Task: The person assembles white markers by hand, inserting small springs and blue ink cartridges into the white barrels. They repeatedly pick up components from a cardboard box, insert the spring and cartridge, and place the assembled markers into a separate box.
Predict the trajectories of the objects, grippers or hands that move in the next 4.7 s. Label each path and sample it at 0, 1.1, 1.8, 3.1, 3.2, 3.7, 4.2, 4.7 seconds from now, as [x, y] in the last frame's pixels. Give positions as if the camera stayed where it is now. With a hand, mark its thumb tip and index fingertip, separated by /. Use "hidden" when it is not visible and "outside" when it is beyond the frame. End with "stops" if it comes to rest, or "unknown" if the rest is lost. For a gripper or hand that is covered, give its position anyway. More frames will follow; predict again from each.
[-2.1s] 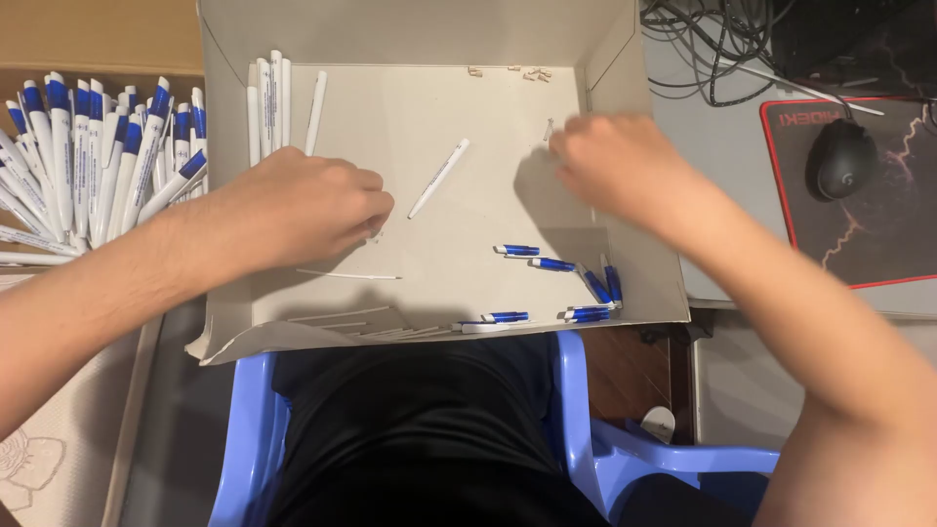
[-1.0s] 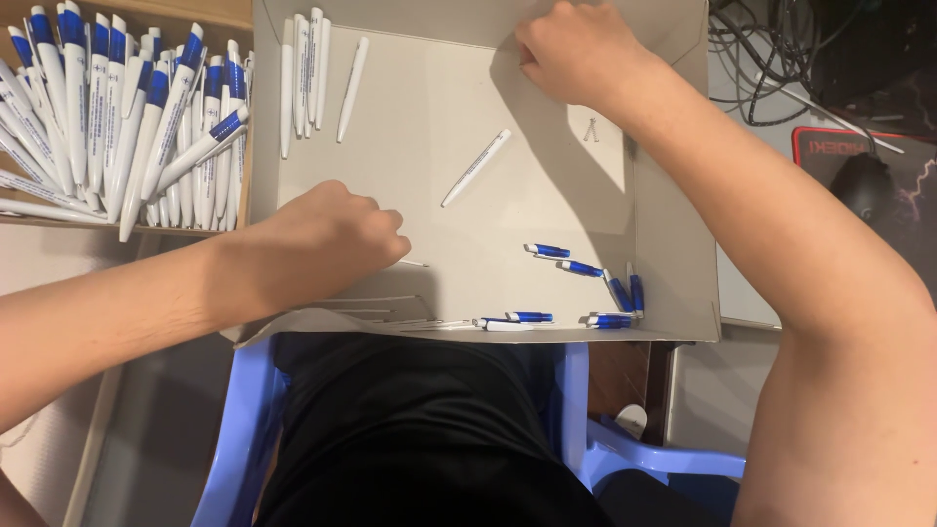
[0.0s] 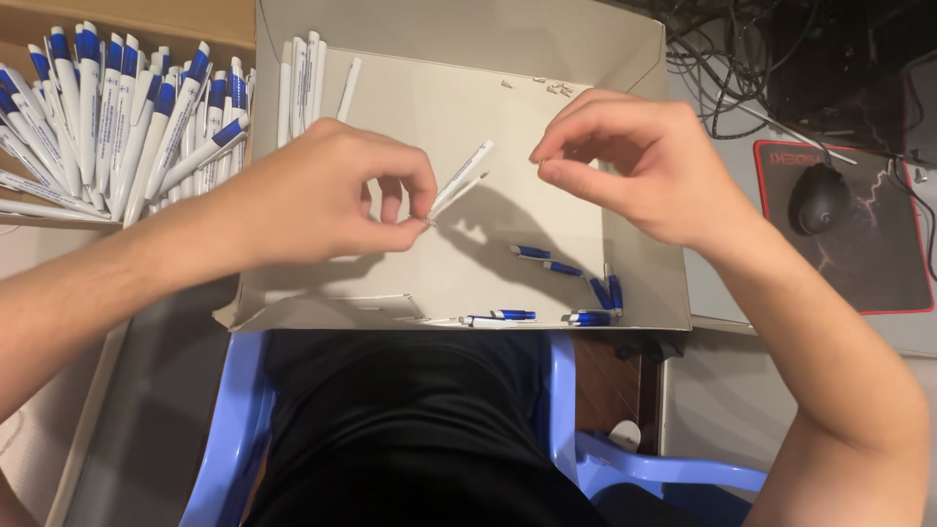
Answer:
white pen barrel: [463, 174] [463, 174] [463, 174] [463, 174] [468, 169] [477, 130] [423, 201] [436, 229]
thin white ink refill: [447, 203] [494, 174] [480, 181] [536, 165] [533, 170] [527, 174] [561, 135] [531, 222]
small metal spring: hidden [462, 212] [541, 152] hidden hidden hidden [554, 131] [525, 224]
left hand: [419, 229]/[415, 234] [456, 224]/[453, 226] [442, 202]/[459, 198] [456, 168]/[438, 151] [458, 184]/[435, 159] [449, 154]/[428, 138] [389, 226]/[410, 201] [394, 241]/[416, 225]
right hand: [542, 170]/[539, 167] [468, 227]/[467, 209] [569, 142]/[570, 157] [532, 160]/[530, 170] [529, 165]/[529, 175] [523, 173]/[520, 183] [582, 140]/[587, 173] [561, 205]/[575, 227]

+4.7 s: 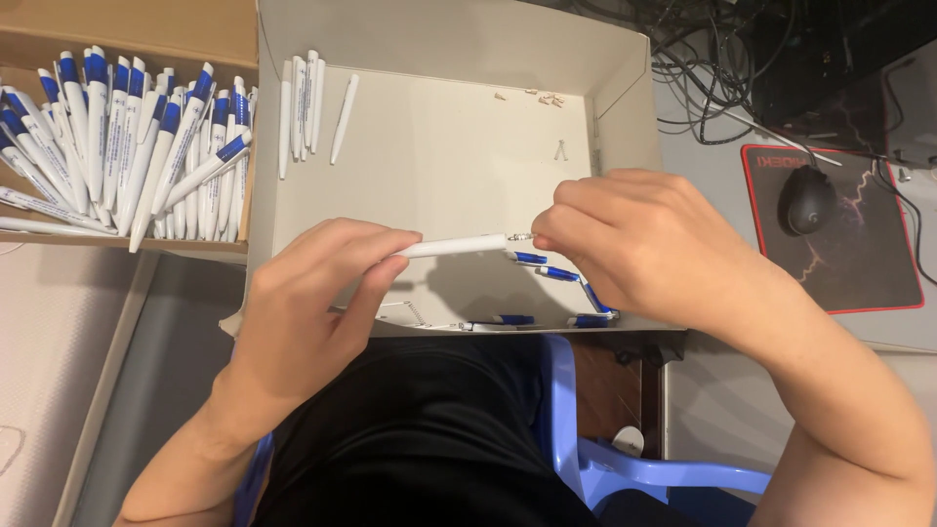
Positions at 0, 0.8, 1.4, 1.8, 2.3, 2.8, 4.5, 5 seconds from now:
white pen barrel: [432, 247] [433, 260] [447, 273] [457, 267] [461, 263] [448, 265] [540, 238] [537, 239]
small beige plastic plunger: hidden hidden hidden hidden [519, 247] [514, 251] [498, 238] [494, 238]
left hand: [392, 258]/[414, 242] [419, 270]/[428, 252] [418, 286]/[441, 273] [430, 284]/[438, 266] stops
right hand: [551, 219]/[565, 240] [519, 238]/[515, 224] [478, 260]/[455, 210] [550, 220]/[574, 211] [548, 245]/[539, 243] [528, 253]/[523, 248] unknown

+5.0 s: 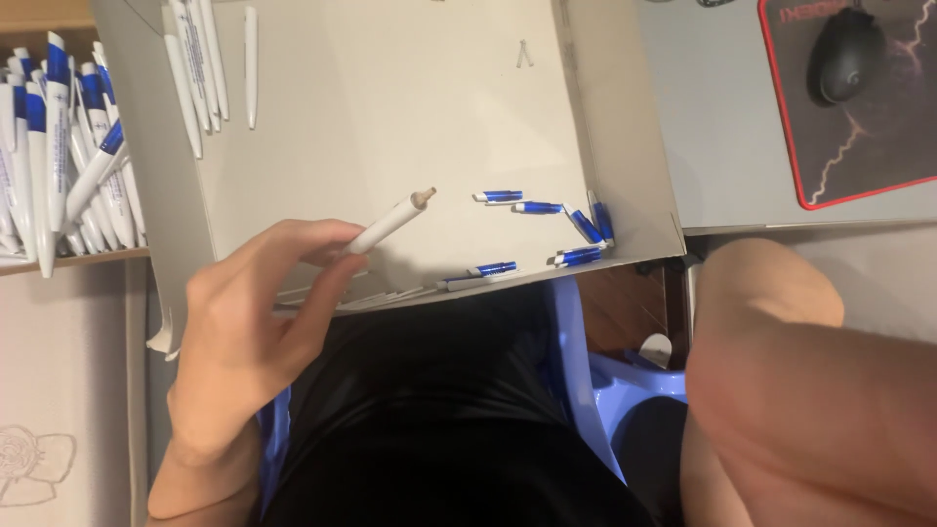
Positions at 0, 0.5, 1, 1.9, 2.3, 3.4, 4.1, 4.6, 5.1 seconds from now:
white pen barrel: [381, 230] [367, 234] [332, 218] [340, 159] [356, 163] [390, 164] [385, 166] [396, 174] [390, 162]
small beige plastic plunger: [426, 195] [409, 195] [392, 186] [412, 136] [428, 147] hidden hidden hidden hidden
blue pen cap with white clip: [499, 196] [499, 196] [490, 197] [488, 121] [475, 144] [479, 144] [463, 153] [468, 167] [477, 143]
left hand: [354, 259]/[354, 242] [354, 262]/[342, 241] [303, 250]/[304, 215] [293, 183]/[305, 166] [309, 186]/[318, 164] [347, 194]/[367, 155] [352, 179]/[370, 170] [363, 184]/[378, 174] [354, 176]/[369, 166]

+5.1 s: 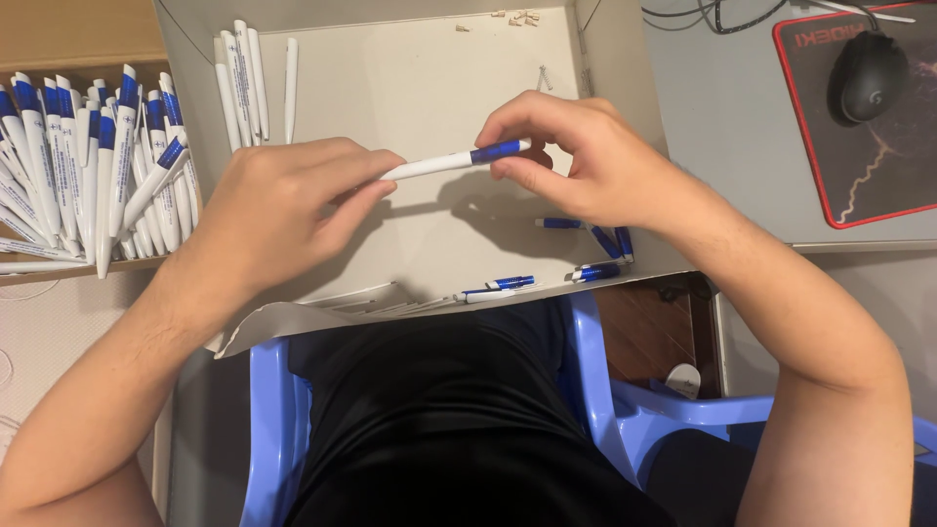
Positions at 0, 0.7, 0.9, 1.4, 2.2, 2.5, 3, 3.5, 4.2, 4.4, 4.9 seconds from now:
white pen barrel: [417, 168] [417, 179] [418, 178] [419, 181] [422, 185] [423, 188] stops
blue pen cap with white clip: [499, 151] [499, 169] [500, 167] [501, 170] [502, 174] [486, 182] [486, 184] [502, 179] [494, 183] [489, 183] [487, 186]
left hand: [383, 181]/[398, 173] [387, 187]/[399, 181] [388, 186]/[400, 181] [388, 187]/[403, 182] [390, 191]/[402, 185] stops
right hand: [498, 164]/[484, 149] [495, 185]/[485, 149] [495, 176]/[489, 165] [494, 191]/[491, 157] [495, 188]/[488, 173] [498, 176]/[512, 202] [495, 183]/[496, 193] [493, 192]/[491, 179] [494, 189]/[495, 193] stops

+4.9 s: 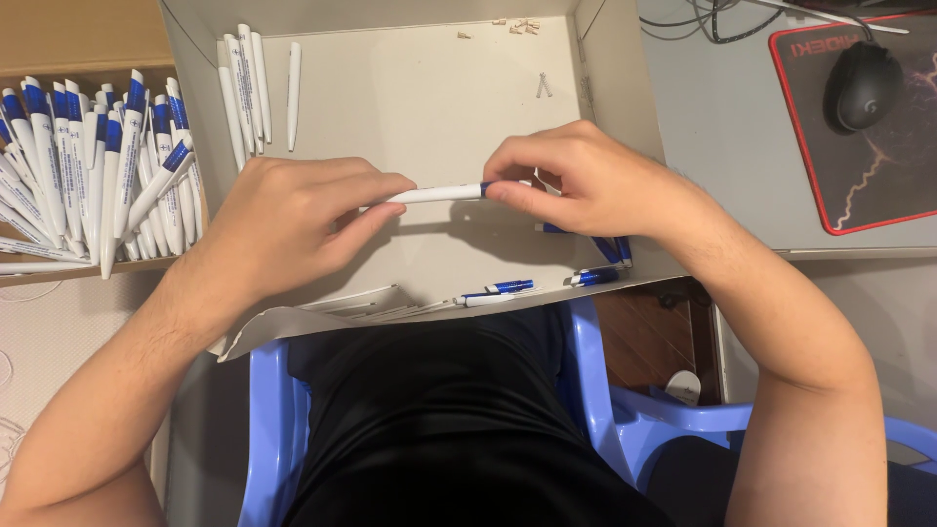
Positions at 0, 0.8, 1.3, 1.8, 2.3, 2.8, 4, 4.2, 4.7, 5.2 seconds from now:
white pen barrel: [425, 195] [426, 200] [425, 194] [432, 198] [230, 84] [32, 119] [83, 143] stops
blue pen cap with white clip: [488, 189] [491, 195] [501, 185] [491, 196] [234, 116] [23, 51] [92, 83] stops
left hand: [394, 199]/[406, 192] [397, 203]/[409, 194] [395, 200]/[407, 191] [398, 196]/[401, 194] [248, 95]/[264, 85] [33, 140]/[34, 166] [319, 309]/[304, 279] [296, 287]/[300, 280] [301, 277]/[309, 273] [325, 247]/[308, 253]
right hand: [496, 192]/[493, 195] [496, 188]/[499, 207] [495, 198]/[489, 190] [500, 195]/[524, 224] [501, 198]/[508, 216] [507, 198]/[519, 215] [559, 114]/[563, 115] [555, 90]/[543, 85] [562, 75]/[555, 94] [555, 86]/[554, 94]

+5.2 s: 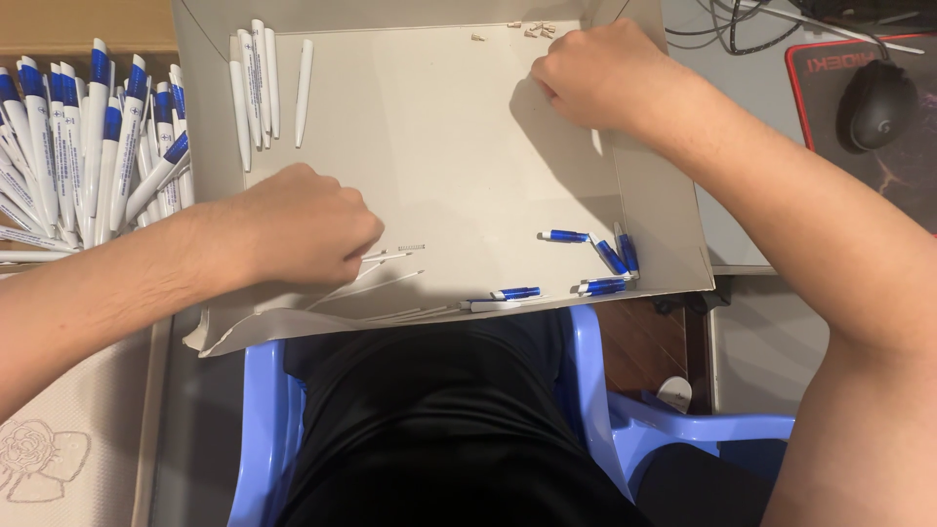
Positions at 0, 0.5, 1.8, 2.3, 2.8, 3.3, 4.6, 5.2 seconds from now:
thin white ink refill: hidden [389, 207] [283, 87] [380, 83] [410, 86] [391, 99] [384, 111] [372, 117]
tangled pair of small metal springs: hidden hidden hidden [489, 101] [481, 111] [471, 124] [474, 112] [475, 109]
left hand: [333, 241]/[316, 247] [355, 198]/[345, 213] [270, 93]/[262, 75] [431, 121]/[415, 91] [482, 119]/[442, 159] [450, 122]/[442, 156] [477, 129]/[480, 140] [457, 125]/[445, 143]
right hand: [573, 86]/[570, 94] [563, 81]/[563, 93] [554, 98]/[549, 104] [480, 119]/[499, 117] [478, 134]/[494, 130] [492, 129]/[487, 129] [486, 105]/[491, 126] [475, 146]/[487, 101]

